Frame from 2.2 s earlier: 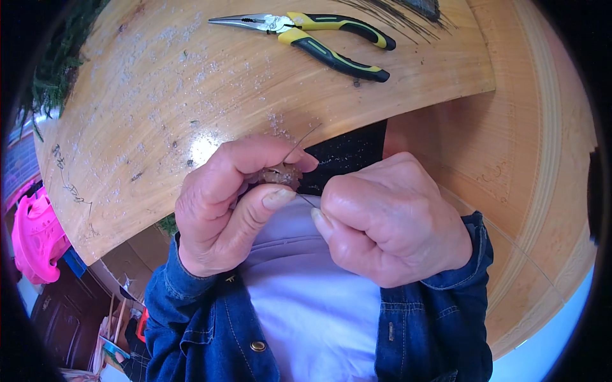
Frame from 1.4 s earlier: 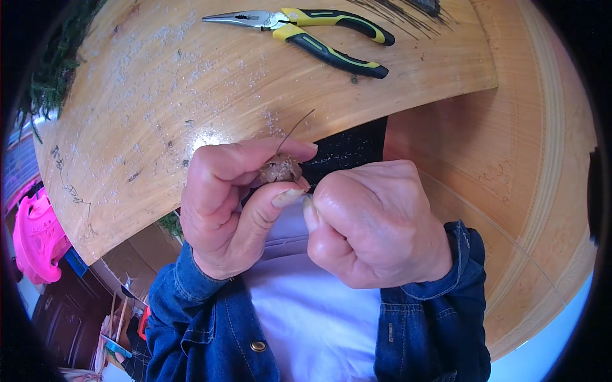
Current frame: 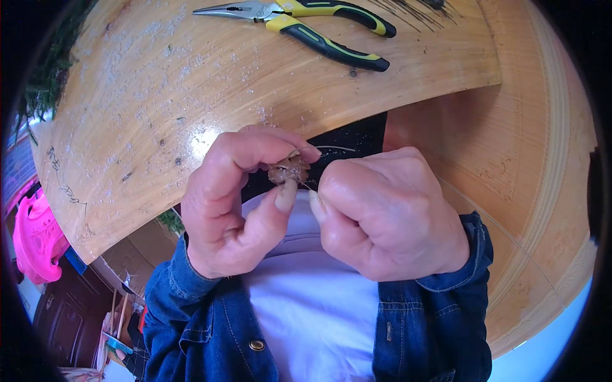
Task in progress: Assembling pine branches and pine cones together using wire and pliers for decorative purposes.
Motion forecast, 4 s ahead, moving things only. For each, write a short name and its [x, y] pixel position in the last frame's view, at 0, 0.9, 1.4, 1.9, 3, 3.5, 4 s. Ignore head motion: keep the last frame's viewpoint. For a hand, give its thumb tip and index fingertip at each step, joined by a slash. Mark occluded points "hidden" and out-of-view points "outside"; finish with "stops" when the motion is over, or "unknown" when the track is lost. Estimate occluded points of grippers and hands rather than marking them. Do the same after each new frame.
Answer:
small pine cone with twisted wire: [288, 170] [283, 180] [284, 187] [268, 210] [230, 224] [217, 226] [198, 297]
left hand: [286, 188]/[286, 149] [288, 187]/[291, 161] [284, 194]/[292, 169] [274, 204]/[285, 187] [239, 209]/[267, 187] [234, 229]/[260, 196] [208, 276]/[250, 254]
right hand: [333, 204]/[354, 213] [382, 193]/[397, 203] [299, 171]/[314, 162] [283, 193]/[307, 183] [268, 217]/[255, 218] [268, 213]/[260, 206] [263, 280]/[245, 270]

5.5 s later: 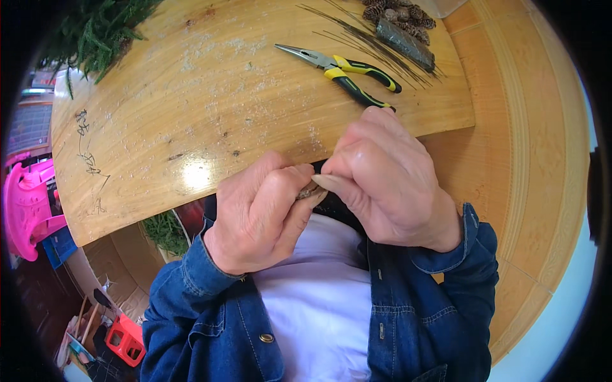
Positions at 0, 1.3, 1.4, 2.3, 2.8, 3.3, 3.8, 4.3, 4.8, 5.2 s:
small pine cone with twisted wire: [309, 190] [318, 43] [323, 42] [331, 41] stops
left hand: [310, 196]/[308, 177] [189, 74]/[277, 52] [192, 76]/[279, 53] [263, 119]/[372, 141] [367, 330]/[383, 173] [267, 242]/[253, 164] [249, 187]/[260, 169] [291, 332]/[295, 319] unknown
right hand: [324, 186]/[341, 174] [341, 69]/[345, 47] [350, 66]/[356, 42] [239, 253]/[217, 199] [360, 232]/[314, 97] [294, 277]/[226, 206] [285, 283]/[270, 234] [299, 242]/[294, 215] [297, 237]/[288, 208] [295, 239]/[287, 207]

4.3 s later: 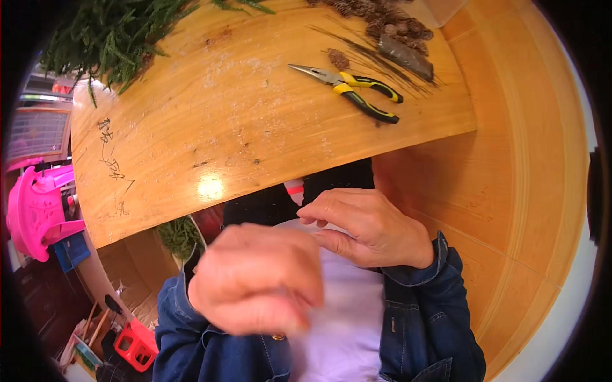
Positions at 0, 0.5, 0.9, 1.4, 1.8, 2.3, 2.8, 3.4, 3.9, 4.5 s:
left hand: [311, 308]/[314, 301] outside outside/[416, 379] [446, 349]/[404, 363] [463, 331]/[422, 363] [338, 266]/[345, 248] [314, 201]/[313, 204] [338, 194]/[334, 186] [253, 161]/[336, 129] [221, 134]/[288, 135]
right hand: [315, 241]/[310, 216] [313, 237]/[305, 210] [311, 238]/[304, 209] [310, 240]/[304, 211] [314, 228]/[310, 204] [401, 214]/[392, 211] [506, 374]/outside [444, 297]/[435, 272] [301, 216]/[287, 116] [292, 162]/[284, 136]

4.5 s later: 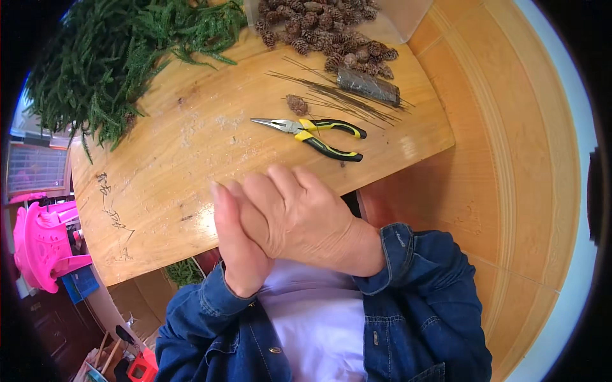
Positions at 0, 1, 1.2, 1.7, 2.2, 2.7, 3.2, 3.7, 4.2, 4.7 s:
small pine cone with twisted wire: [297, 105] [297, 105] [297, 107] [298, 98] [298, 153] [310, 156] [308, 166] [296, 178] [296, 108] [228, 148]
small ring of green pine sprigs: [210, 26] [210, 26] [210, 26] [210, 26] [210, 26] [210, 26] [218, 25] [171, 54] [151, 100] [201, 156]
left hand: [196, 195]/[250, 194] [247, 166]/[224, 178] [256, 138]/[230, 152] [253, 114]/[239, 141] [284, 106]/[281, 129] [236, 95]/[239, 109] [204, 45]/[203, 40] [146, 63]/[149, 68] [122, 104]/[135, 92] [167, 124]/[202, 112]
right hand: [260, 214]/[249, 193] [320, 106]/[290, 100] [311, 106]/[287, 101] [300, 121]/[300, 125] [298, 179]/[293, 164] [309, 177]/[304, 161] [308, 186]/[301, 164] [300, 197]/[291, 181] [304, 100]/[294, 96] [239, 154]/[225, 139]

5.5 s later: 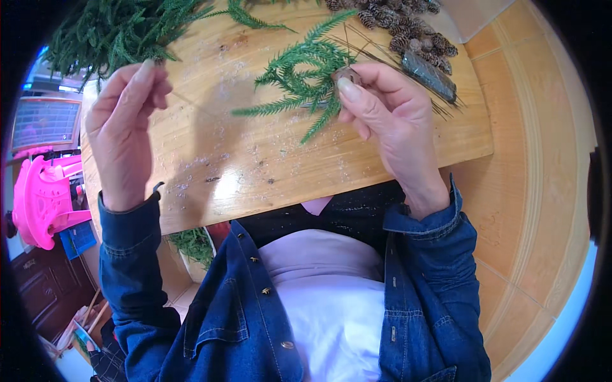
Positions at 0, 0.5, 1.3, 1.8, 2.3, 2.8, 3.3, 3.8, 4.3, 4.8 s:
small pine cone with twisted wire: [346, 80] [349, 110] [349, 134] [374, 103] [291, 146] [283, 138] [314, 133] [316, 106] [332, 86] [298, 188]
small ring of green pine sprigs: [306, 74] [305, 95] [313, 111] [288, 127] [253, 145] [249, 147] [244, 151] [265, 145] [288, 131] [275, 141]
left hand: [143, 74]/[158, 66] [226, 75]/[236, 70] [274, 116]/[269, 99] [237, 134]/[248, 115] [225, 158]/[235, 129] [229, 164]/[239, 141] [227, 122]/[228, 103] [248, 124]/[248, 101] [250, 114]/[272, 106] [259, 145]/[252, 137]
right hand: [344, 88]/[335, 74] [348, 121]/[342, 100] [347, 149]/[340, 124] [388, 112]/[357, 92] [298, 150]/[279, 149] [285, 135]/[264, 142] [322, 131]/[294, 129] [320, 104]/[297, 107] [334, 84]/[313, 86] [295, 204]/[290, 160]

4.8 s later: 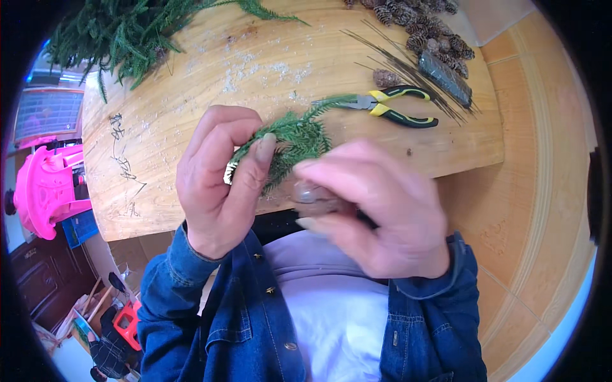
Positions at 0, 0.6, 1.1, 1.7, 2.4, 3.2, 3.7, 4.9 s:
small pine cone with twisted wire: [314, 197] [321, 198] [314, 190] [321, 193] [327, 183] [338, 191] [317, 210] [292, 231]
small ring of green pine sprigs: [290, 143] [296, 144] [298, 155] [307, 164] [319, 162] [323, 176] [313, 181] [292, 202]
left hand: [271, 144]/[263, 135] [269, 149]/[264, 138] [274, 163]/[276, 155] [280, 166]/[282, 160] [297, 170]/[297, 157] [322, 178]/[313, 163] [304, 182]/[301, 171] [298, 204]/[298, 188]
right hand: [309, 212]/[308, 167] [315, 210]/[319, 185] [306, 201]/[313, 176] [320, 199]/[326, 184] [329, 188]/[341, 129] [331, 200]/[336, 158] [346, 182]/[350, 141] [324, 198]/[333, 185]

